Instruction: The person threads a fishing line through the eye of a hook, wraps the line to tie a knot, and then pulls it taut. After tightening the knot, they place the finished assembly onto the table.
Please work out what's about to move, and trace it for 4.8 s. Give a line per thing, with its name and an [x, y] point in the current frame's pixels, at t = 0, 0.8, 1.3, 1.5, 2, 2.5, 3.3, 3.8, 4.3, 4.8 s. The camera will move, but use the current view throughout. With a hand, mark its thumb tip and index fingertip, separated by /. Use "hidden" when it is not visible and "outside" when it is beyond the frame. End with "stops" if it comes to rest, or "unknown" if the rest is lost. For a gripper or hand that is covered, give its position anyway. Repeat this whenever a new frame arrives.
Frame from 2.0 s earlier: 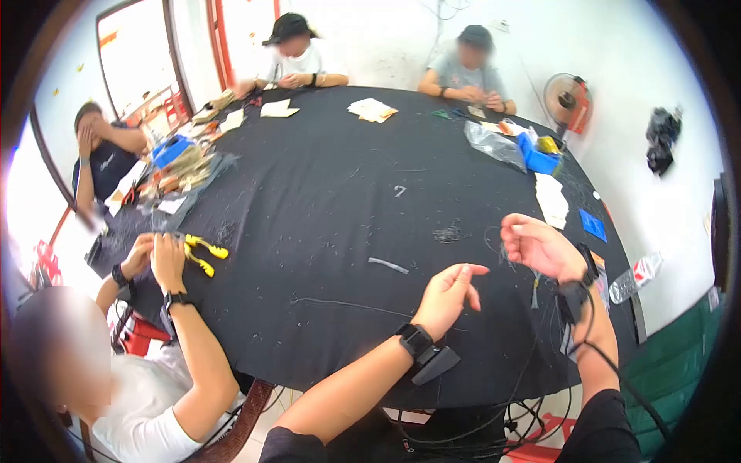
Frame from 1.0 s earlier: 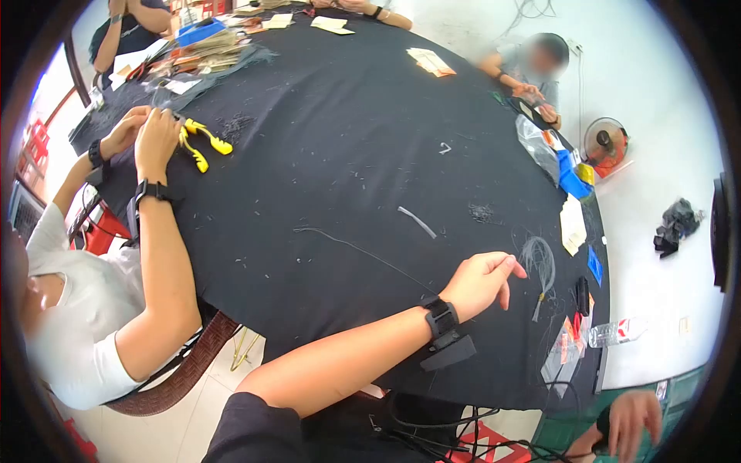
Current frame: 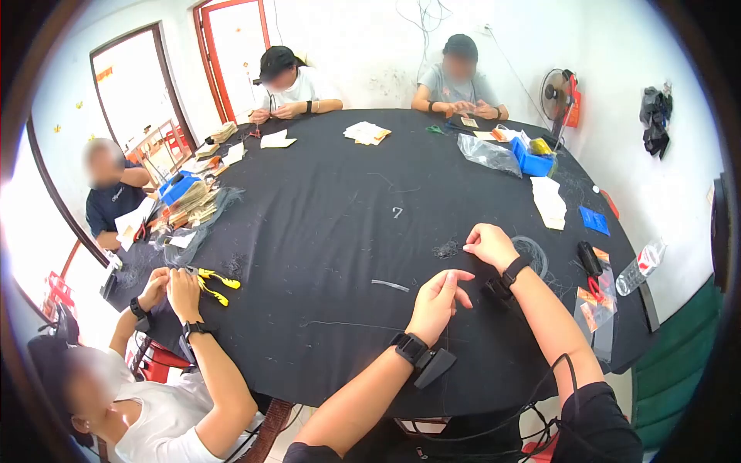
small metal fishing hook: [464, 249] [472, 267] [481, 297] [482, 299] [482, 301] [482, 293] stops
thin clear fishing line strand: [448, 336] [447, 344] [447, 384] [448, 383] [450, 382] [453, 377] stops
left hand: [453, 272]/[471, 278] [463, 273]/[478, 284] [480, 292]/[487, 323] [480, 295]/[484, 326] [480, 295]/[483, 327] [478, 290]/[480, 297] [481, 291]/[483, 295] [478, 291]/[480, 293] [478, 292]/[481, 297] [474, 292]/[478, 300]
right hand: [466, 249]/[472, 246] [479, 264]/[481, 261] [483, 300]/[487, 296] [483, 303]/[485, 297] [483, 305]/[487, 300] [484, 293]/[490, 290] [483, 291]/[489, 287] [482, 291]/[490, 289] [481, 292]/[488, 288] [479, 293]/[483, 291]

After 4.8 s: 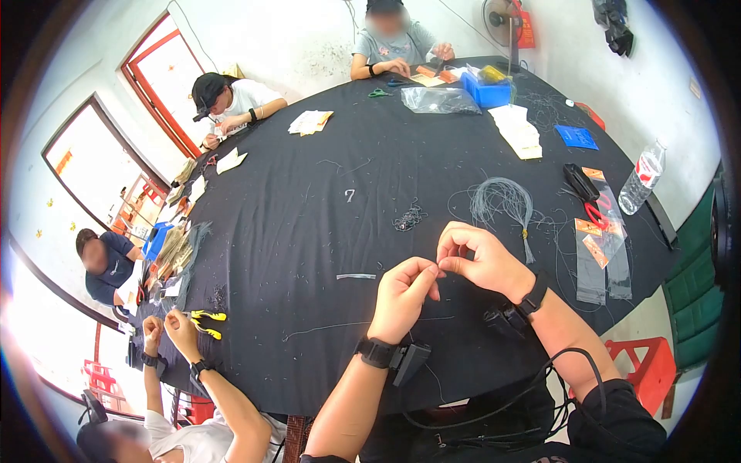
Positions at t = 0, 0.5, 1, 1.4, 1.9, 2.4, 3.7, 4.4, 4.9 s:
thin clear fishing line strand: [426, 363] [427, 364] [427, 364] [428, 364] [427, 362] [427, 363] [414, 332] stops

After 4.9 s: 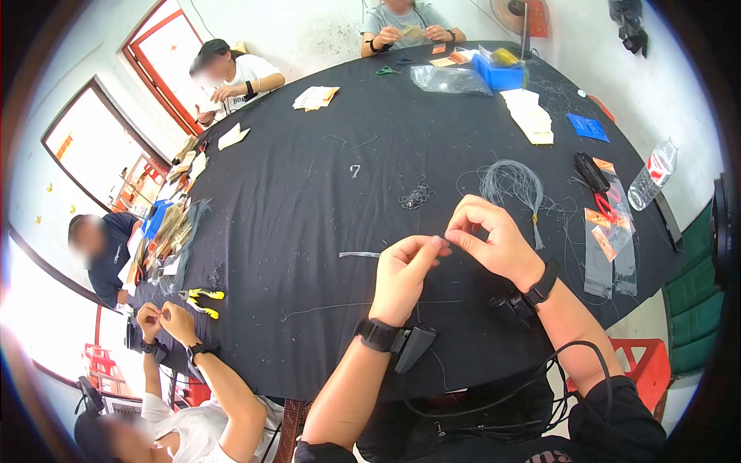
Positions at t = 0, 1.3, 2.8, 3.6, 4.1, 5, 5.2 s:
small metal fishing hook: [443, 240] [441, 235] [399, 217] [411, 219] [432, 228] [438, 235] [438, 235]
thin clear fishing line strand: [420, 317] [417, 315] [424, 287] [456, 249] [466, 248] [459, 233] [459, 233]
left hand: [435, 240]/[445, 243] [433, 238]/[437, 240] [394, 223]/[403, 223] [404, 225]/[412, 226] [426, 232]/[430, 234] [431, 240]/[435, 241] [429, 240]/[434, 238]
right hand: [449, 237]/[455, 236] [452, 229]/[457, 228] [458, 309]/[448, 310] [539, 192]/[507, 207] [523, 185]/[495, 176] [477, 228]/[464, 205] [476, 228]/[464, 205]

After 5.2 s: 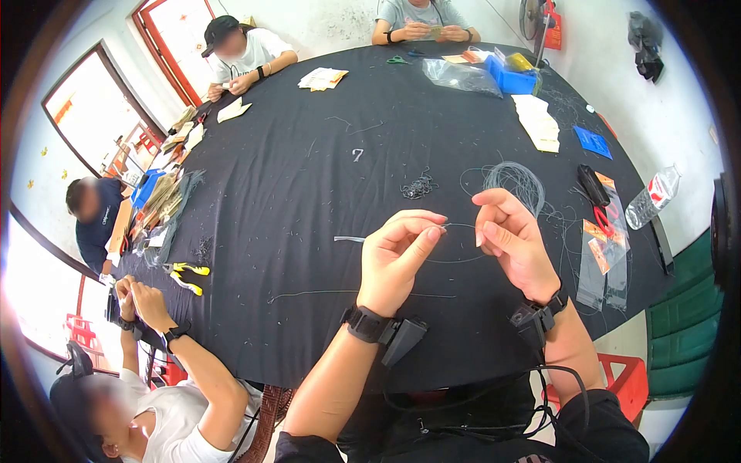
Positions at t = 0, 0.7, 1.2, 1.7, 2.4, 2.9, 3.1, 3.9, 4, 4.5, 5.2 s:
small metal fishing hook: [445, 227] [443, 226] [438, 225] [447, 236] [455, 244] [445, 235] [444, 238] [458, 246] [459, 246] [444, 233] [445, 235]
thin clear fishing line strand: [467, 227] [456, 233] [450, 235] [455, 239] [462, 241] [450, 271] [449, 274] [464, 255] [465, 255] [452, 256] [454, 256]
left hand: [435, 232]/[440, 229] [430, 229]/[433, 230] [428, 228]/[431, 229] [440, 239]/[440, 239] [446, 246]/[447, 245] [435, 237]/[437, 236] [436, 240]/[436, 233] [445, 253]/[449, 250] [445, 252]/[449, 249] [437, 233]/[439, 234] [438, 234]/[439, 237]
right hand: [485, 224]/[474, 200] [463, 236]/[462, 228] [461, 240]/[460, 240] [465, 236]/[467, 237] [469, 231]/[472, 232] [450, 244]/[450, 248] [445, 253]/[448, 252] [463, 237]/[464, 235] [463, 236]/[464, 233] [465, 237]/[468, 236] [468, 235]/[470, 230]

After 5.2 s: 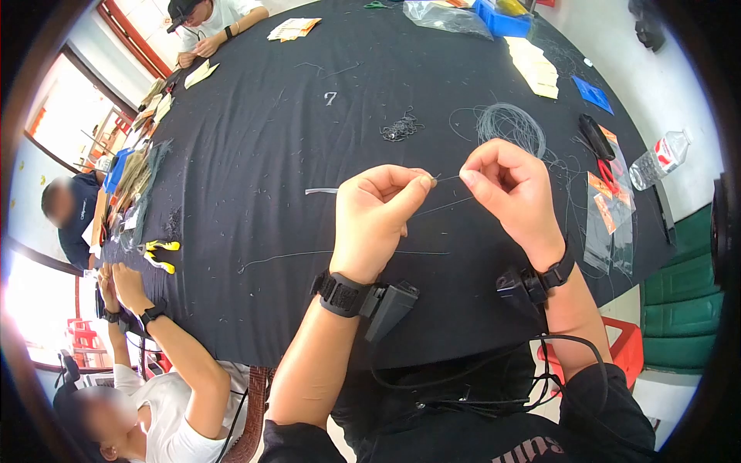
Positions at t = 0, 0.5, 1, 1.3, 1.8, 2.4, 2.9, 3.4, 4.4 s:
small metal fishing hook: [435, 179] [442, 185] [444, 184] [437, 181] [442, 192] [450, 192] [435, 182] [442, 189] [440, 183]
thin clear fishing line strand: [447, 205] [447, 214] [450, 213] [447, 205] [451, 205] [463, 223] [447, 241] [453, 205] [452, 249]
left hand: [426, 178]/[428, 183] [433, 182]/[432, 185] [433, 183]/[433, 185] [427, 181]/[427, 182] [433, 192]/[431, 190] [433, 194]/[437, 189] [419, 184]/[421, 184] [432, 198]/[430, 192] [431, 194]/[427, 190]
right hand: [464, 178]/[466, 173] [454, 185]/[455, 182] [456, 182]/[458, 181] [459, 188]/[464, 182] [460, 187]/[465, 181] [461, 180]/[457, 182] [439, 196]/[439, 197] [454, 187]/[455, 184] [453, 183]/[448, 194]

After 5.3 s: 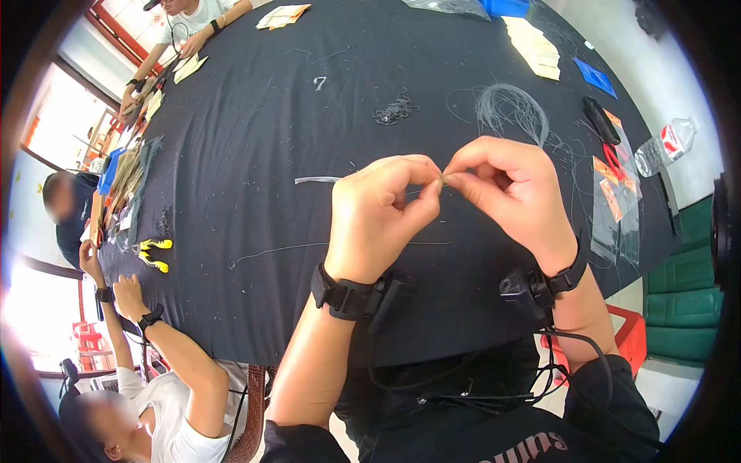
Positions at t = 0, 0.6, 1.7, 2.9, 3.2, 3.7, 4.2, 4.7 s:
small metal fishing hook: [442, 179] [442, 173] [442, 180] [436, 168] [439, 183] [453, 187] [443, 173] [431, 168]
thin clear fishing line strand: [449, 192] [458, 210] [448, 197] [440, 241] [447, 203] [462, 195] [452, 200] [433, 239]
left hand: [431, 185]/[430, 180] [430, 185]/[427, 180] [430, 184]/[429, 177] [425, 176]/[422, 170] [429, 185]/[430, 174] [448, 194]/[444, 181] [431, 177]/[430, 170] [422, 171]/[419, 163]
right hand: [455, 180]/[458, 174] [452, 167]/[454, 172] [453, 185]/[456, 182] [443, 178]/[440, 195] [444, 187]/[449, 189] [459, 175]/[465, 174] [452, 167]/[460, 176] [435, 182]/[427, 192]

